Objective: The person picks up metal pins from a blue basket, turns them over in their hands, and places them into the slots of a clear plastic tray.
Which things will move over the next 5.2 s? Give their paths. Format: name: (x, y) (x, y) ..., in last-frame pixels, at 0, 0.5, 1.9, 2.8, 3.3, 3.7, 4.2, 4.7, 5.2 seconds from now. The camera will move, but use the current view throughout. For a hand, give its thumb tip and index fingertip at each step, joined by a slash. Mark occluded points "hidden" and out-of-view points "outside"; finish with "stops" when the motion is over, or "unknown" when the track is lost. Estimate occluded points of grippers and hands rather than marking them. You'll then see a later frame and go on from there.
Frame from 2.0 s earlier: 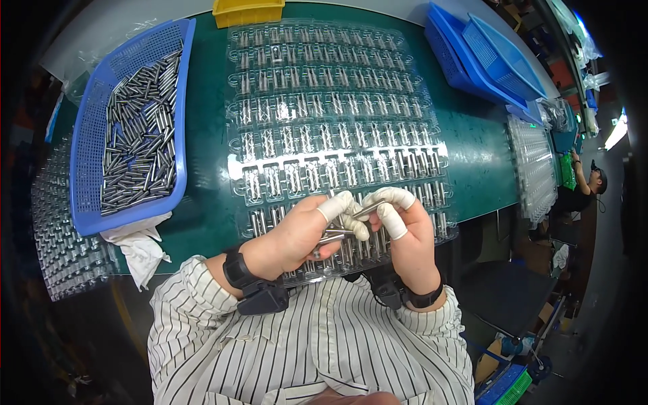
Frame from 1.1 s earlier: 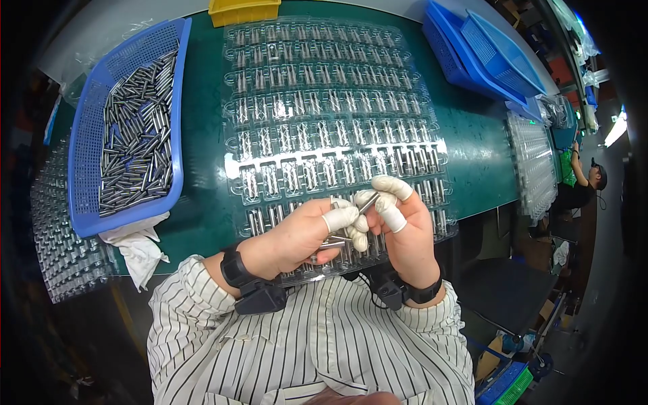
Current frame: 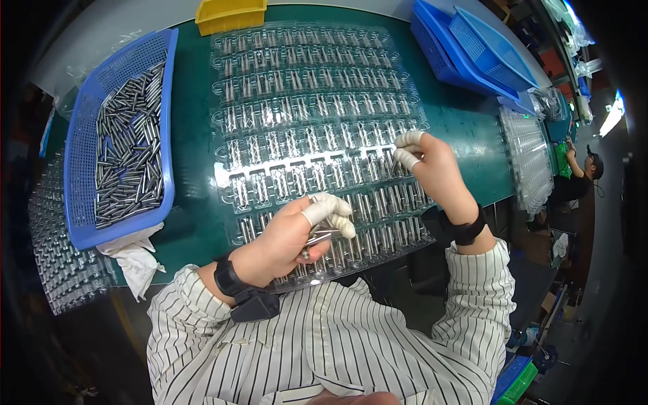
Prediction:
bunch of metal pins: (320, 236) (316, 211) (287, 217) (294, 215) (294, 216) (294, 216) (294, 216) (314, 216) (317, 221)
left hand: (333, 199)/(348, 215) (304, 165)/(343, 196) (276, 171)/(310, 188) (285, 169)/(316, 185) unknown
right hand: (400, 153)/(401, 143) (362, 189)/(364, 168) (364, 169)/(372, 170) (376, 146)/(382, 143) (372, 167)/(375, 152) (371, 168)/(374, 155) (356, 194)/(356, 176) (339, 227)/(323, 210) (338, 236)/(330, 220)

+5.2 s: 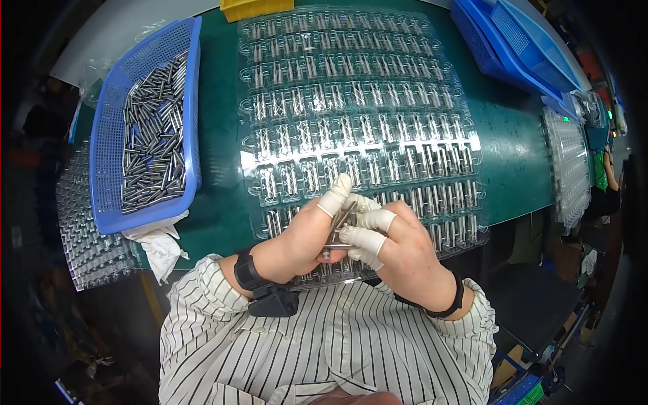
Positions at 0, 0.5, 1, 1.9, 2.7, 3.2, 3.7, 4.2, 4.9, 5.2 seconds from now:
bunch of metal pins: (337, 231) (337, 221) (326, 213) (333, 225) (296, 229) (290, 215) (306, 229) (302, 241) (301, 220) (294, 212)
metal pin: (339, 246) (431, 167) hidden hidden hidden hidden hidden hidden hidden hidden
metal pin: hidden hidden (341, 213) (392, 208) (364, 195) (362, 167) hidden hidden hidden hidden
metal pin: hidden hidden hidden hidden hidden hidden hidden (344, 197) (368, 164) (353, 161)
left hand: (341, 175)/(373, 215) (335, 169)/(374, 204) (316, 162)/(360, 188) (344, 179)/(376, 199) (298, 183)/(327, 196) (280, 170)/(317, 181) (305, 173)/(340, 202) (327, 198)/(341, 212) (299, 173)/(331, 186) (280, 167)/(320, 178)
right hand: (358, 250)/(350, 234) (446, 168)/(450, 161) (398, 204)/(403, 180) (407, 219)/(409, 209) (377, 202)/(380, 192) (374, 180)/(377, 169) (327, 220)/(318, 203) (362, 191)/(356, 179) (386, 160)/(376, 141) (363, 170)/(353, 149)

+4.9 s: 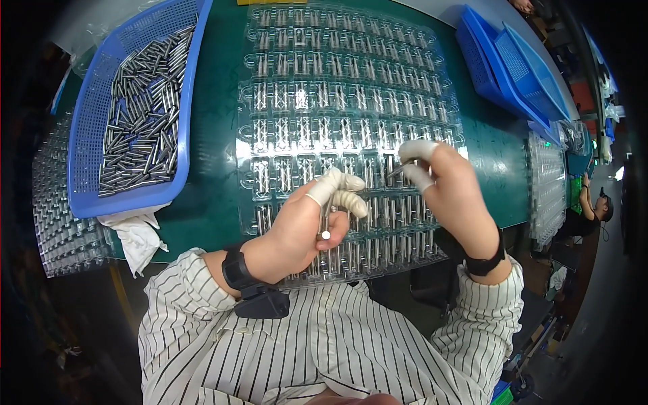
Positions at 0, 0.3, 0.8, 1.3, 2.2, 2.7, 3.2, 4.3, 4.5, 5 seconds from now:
bunch of metal pins: (326, 219) (320, 210) (311, 217) (324, 213) (325, 211) (332, 215) (340, 220) (344, 196) stops
metal pin: (399, 169) (383, 164) hidden hidden hidden hidden hidden hidden hidden hidden
metal pin: hidden hidden hidden (356, 211) (399, 171) hidden hidden hidden hidden hidden
metal pin: hidden hidden hidden hidden hidden hidden (367, 206) (389, 194) (391, 199) (386, 199)
left hand: (330, 169)/(360, 187) (310, 160)/(351, 177) (303, 165)/(341, 183) (348, 202)/(356, 204) (333, 167)/(358, 170) (327, 179)/(368, 181) (340, 180)/(380, 177) (370, 194)/(375, 204) stops
right hand: (415, 168)/(411, 149) (390, 175)/(385, 153) (324, 243)/(318, 229) (374, 209)/(380, 185) (412, 165)/(413, 132) (372, 204)/(363, 179) (384, 213)/(380, 196) (401, 200)/(395, 177) (399, 207)/(396, 183) (394, 205)/(392, 186)

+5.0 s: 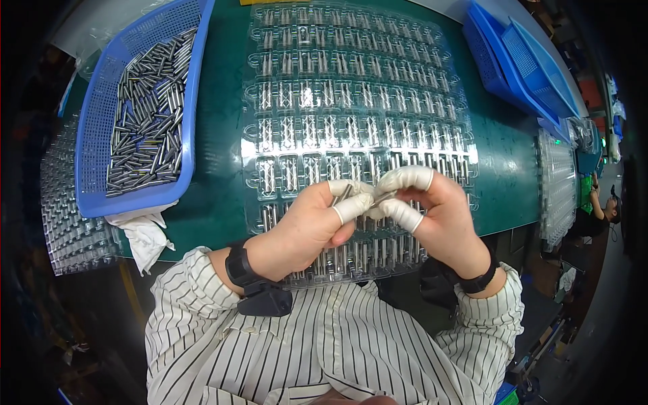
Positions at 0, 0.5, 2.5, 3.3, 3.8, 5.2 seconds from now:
bunch of metal pins: (343, 195) (303, 185) (248, 187) hidden hidden hidden
metal pin: (383, 198) (372, 155) hidden hidden hidden hidden
metal pin: hidden hidden (249, 178) (311, 193) hidden hidden
metal pin: hidden hidden (250, 195) (235, 179) (255, 189) hidden
left hand: (364, 195)/(374, 200) (299, 143)/(327, 145) (221, 151)/(263, 145) (205, 155)/(255, 148) (210, 156)/(278, 151) (211, 179)/(242, 150)
right hand: (391, 205)/(388, 185) (382, 165)/(378, 147) (274, 218)/(271, 193) (324, 188)/(315, 170) (274, 181)/(253, 153) (357, 235)/(353, 216)

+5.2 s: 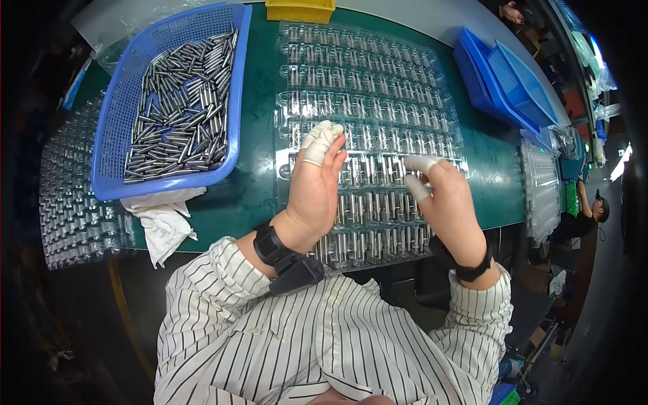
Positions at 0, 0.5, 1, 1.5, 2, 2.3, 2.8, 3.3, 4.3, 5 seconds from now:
bunch of metal pins: hidden hidden hidden hidden hidden hidden hidden hidden (341, 123) (387, 152)
left hand: (320, 133)/(331, 122) (308, 163)/(317, 121) (171, 36)/(158, 38) (250, 72)/(227, 45) (323, 140)/(298, 120) (352, 132)/(322, 124) (339, 145)/(312, 126) (335, 140)/(319, 142) (349, 83)/(348, 102) (373, 94)/(382, 125)
right hand: (409, 180)/(408, 166) (419, 286)/(435, 270) (449, 297)/(469, 279) (447, 274)/(467, 257) (463, 256)/(479, 241) (459, 248)/(473, 233) (451, 246)/(465, 230) (454, 239)/(466, 229) (475, 243)/(483, 236) (426, 244)/(431, 231)

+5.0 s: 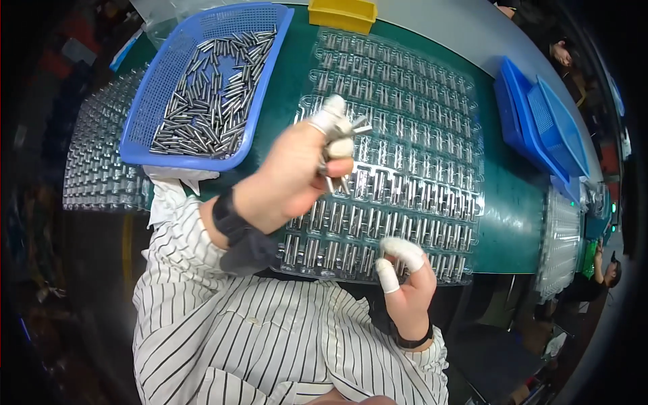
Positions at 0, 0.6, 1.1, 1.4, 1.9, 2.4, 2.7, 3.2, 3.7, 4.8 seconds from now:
bunch of metal pins: (338, 152) (305, 131) (305, 134) (304, 139) (296, 130) (288, 125) (286, 128) (287, 129) (289, 133) (272, 123)
metal pin: hidden (315, 153) (329, 159) (323, 160) (333, 167) hidden hidden hidden hidden hidden
metal pin: hidden hidden hidden hidden hidden hidden (300, 113) (309, 125) (307, 127) (292, 159)
left hand: (331, 94)/(335, 124) (303, 95)/(306, 118) (307, 102)/(312, 122) (309, 109)/(313, 128) (295, 101)/(299, 118) (285, 96)/(291, 114) (288, 94)/(293, 115) (295, 96)/(299, 119) (297, 99)/(302, 121) (274, 90)/(281, 109)
right hand: (385, 262)/(392, 248) (318, 167)/(325, 155) (329, 165)/(337, 159) (324, 167)/(333, 163) (340, 173)/(346, 167) (331, 169)/(329, 159) (318, 138)/(320, 121) (321, 120)/(328, 108) (321, 138)/(327, 117) (306, 152)/(302, 140)

